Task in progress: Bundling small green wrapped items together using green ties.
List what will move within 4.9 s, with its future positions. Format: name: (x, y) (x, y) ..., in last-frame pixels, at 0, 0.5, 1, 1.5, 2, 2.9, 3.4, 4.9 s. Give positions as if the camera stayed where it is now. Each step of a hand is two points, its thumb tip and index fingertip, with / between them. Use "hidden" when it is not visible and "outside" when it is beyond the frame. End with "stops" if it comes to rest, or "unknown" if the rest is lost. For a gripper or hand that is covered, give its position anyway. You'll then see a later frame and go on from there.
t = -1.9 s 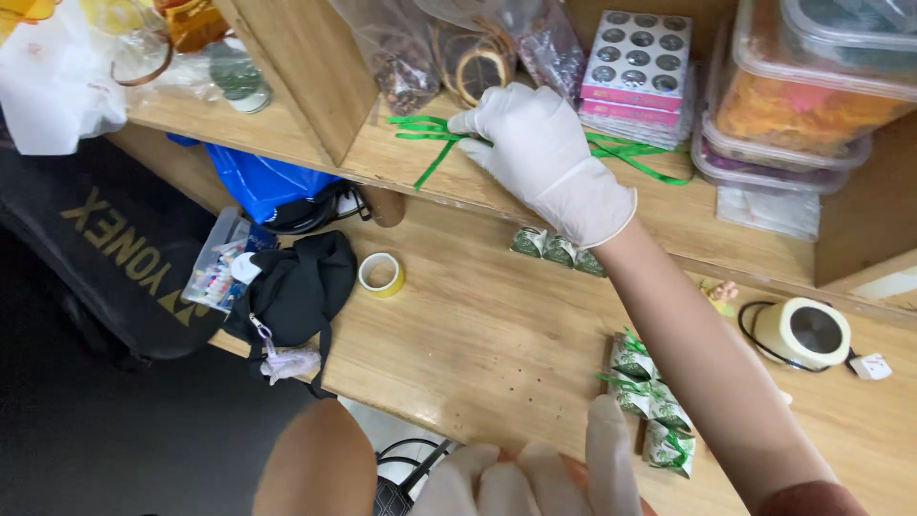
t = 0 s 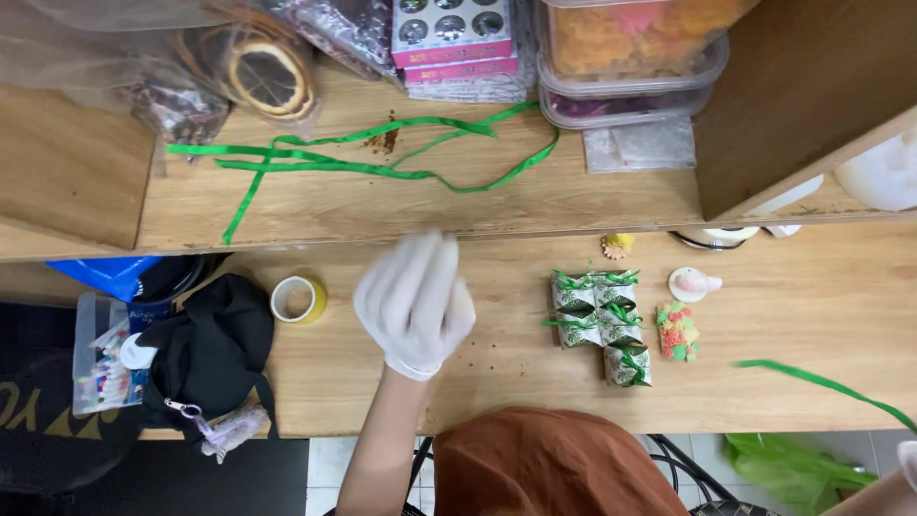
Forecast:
small green-and-white patterned gift box: hidden hidden (527, 289) (506, 349) (503, 346) stops
green satin ribbon: (838, 387) (628, 356) (565, 373) (530, 370) (520, 366) (517, 369) (517, 342) (516, 347)
left hand: (466, 253)/(453, 220) (514, 243)/(513, 237) (522, 273)/(518, 274) (499, 349)/(490, 351) (498, 355)/(491, 343) (491, 354)/(484, 351) (478, 328)/(485, 333) (521, 352)/(522, 341)
right hand: (893, 418)/(883, 419) (654, 358)/(644, 356) (597, 336)/(598, 342) (528, 337)/(526, 341) (522, 330)/(523, 335) (517, 344)/(521, 341) (557, 345)/(539, 344) (522, 333)/(530, 337)

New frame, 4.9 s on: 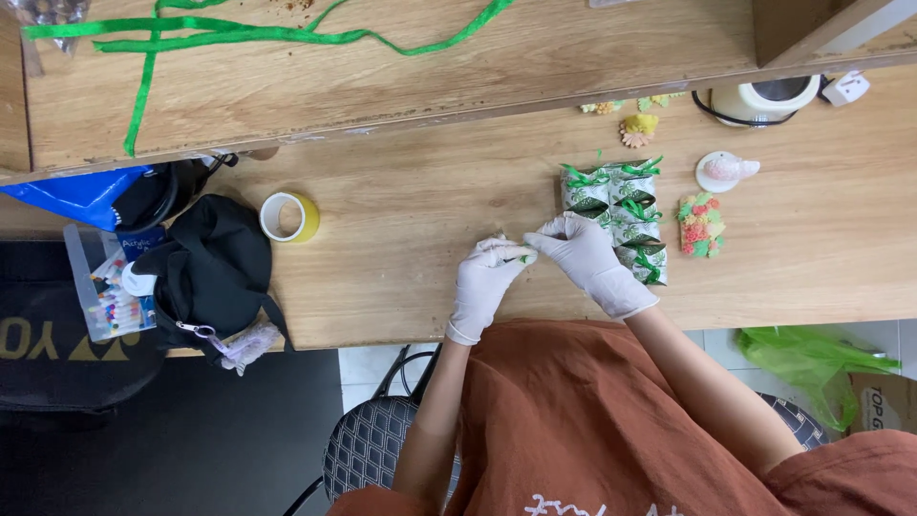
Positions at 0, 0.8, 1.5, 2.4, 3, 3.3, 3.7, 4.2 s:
small green-and-white patterned gift box: (504, 251) (521, 258) (497, 262) (516, 261) (478, 251) (479, 255) stops
green satin ribbon: (521, 258) (517, 245) (498, 252) (510, 258) (474, 253) (480, 256) (480, 263) (484, 269)
left hand: (527, 262)/(528, 250) (511, 238)/(515, 239) (508, 281)/(508, 277) (463, 268)/(461, 269) (424, 273)/(413, 272) (469, 267)/(459, 251) (471, 276)/(461, 276) (468, 280)/(472, 280)
right hand: (528, 240)/(538, 243) (535, 238)/(546, 243) (531, 241)/(518, 242) (576, 225)/(572, 228) (542, 248)/(549, 243) (500, 259)/(504, 238) (492, 265)/(499, 259) (498, 268)/(504, 260)

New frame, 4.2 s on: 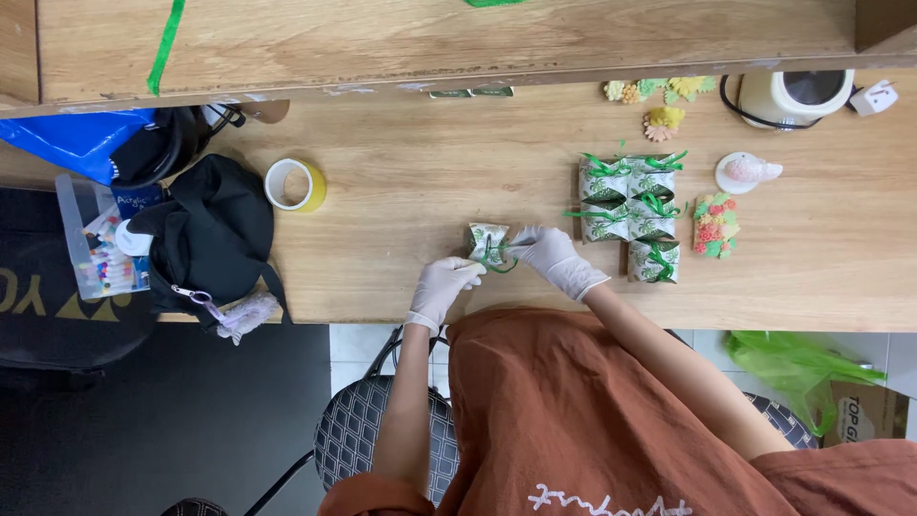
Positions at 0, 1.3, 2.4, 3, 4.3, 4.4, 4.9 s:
small green-and-white patterned gift box: (489, 245) (497, 256) (502, 252) (501, 250) (508, 260) stops
green satin ribbon: (491, 254) (500, 260) (505, 258) hidden (511, 259) stops
left hand: (476, 263)/(479, 264) (493, 252)/(495, 244) (509, 252)/(509, 242) (514, 258)/(511, 253) (507, 259)/(497, 244) (508, 256)/(499, 244) (498, 249)/(498, 242)

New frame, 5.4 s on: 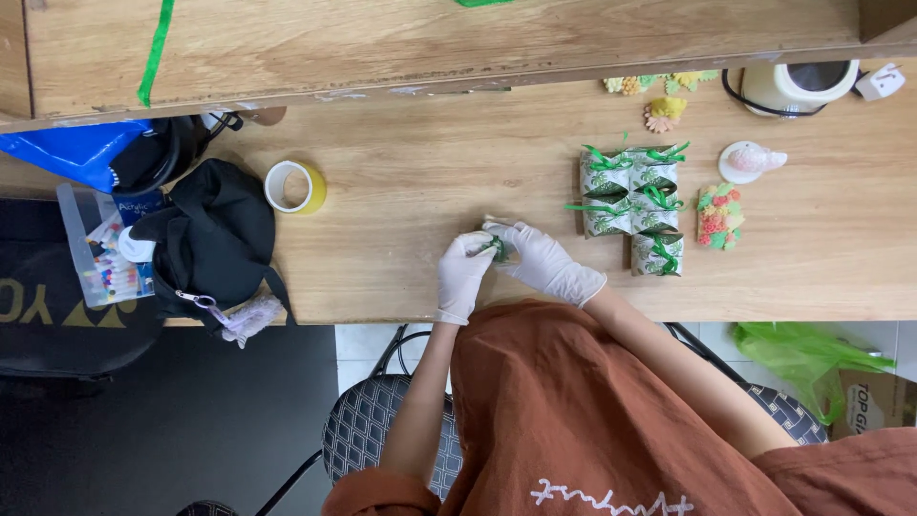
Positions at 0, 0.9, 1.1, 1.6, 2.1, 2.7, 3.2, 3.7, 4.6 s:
small green-and-white patterned gift box: (500, 245) (499, 254) (498, 262) (503, 255) (501, 255) (503, 249) (501, 244) (548, 270) (614, 251)
green satin ribbon: (497, 247) (494, 246) (493, 247) (497, 245) (496, 248) (500, 247) (503, 243) (551, 269) (613, 245)
left hand: (495, 248)/(490, 239) (486, 247)/(479, 237) (486, 249)/(480, 238) (488, 247)/(483, 236) (490, 245)/(484, 234) (488, 253)/(484, 246) (479, 256)/(466, 242) (472, 264)/(465, 251) (477, 256)/(476, 244)
right hand: (498, 264)/(486, 230) (505, 239)/(497, 228) (503, 239)/(496, 239) (503, 241)/(495, 234) (502, 246)/(497, 229) (513, 248)/(518, 241) (516, 252)/(516, 217) (561, 276)/(559, 266) (619, 265)/(628, 232)

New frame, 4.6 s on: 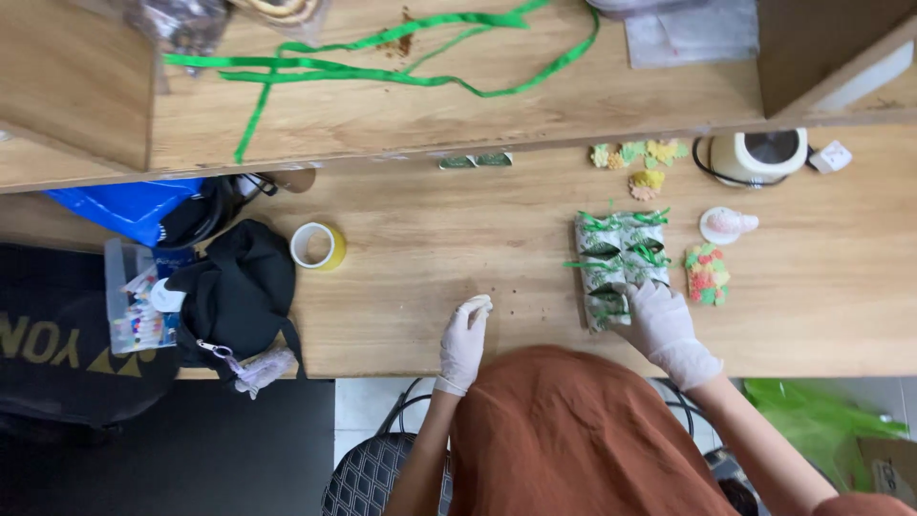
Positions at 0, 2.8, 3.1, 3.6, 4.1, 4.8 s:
small green-and-white patterned gift box: (494, 159) hidden hidden (538, 269) (526, 311) (534, 315)
green satin ribbon: (608, 302) (667, 274) (667, 274) hidden hidden hidden
green satin ribbon: (365, 72) hidden (718, 361) (553, 308) (531, 330) (528, 330)
left hand: (482, 311)/(481, 299) (534, 142)/(529, 130) (533, 162)/(529, 144) (528, 259)/(517, 263) (520, 319)/(505, 308) (524, 326)/(529, 301)

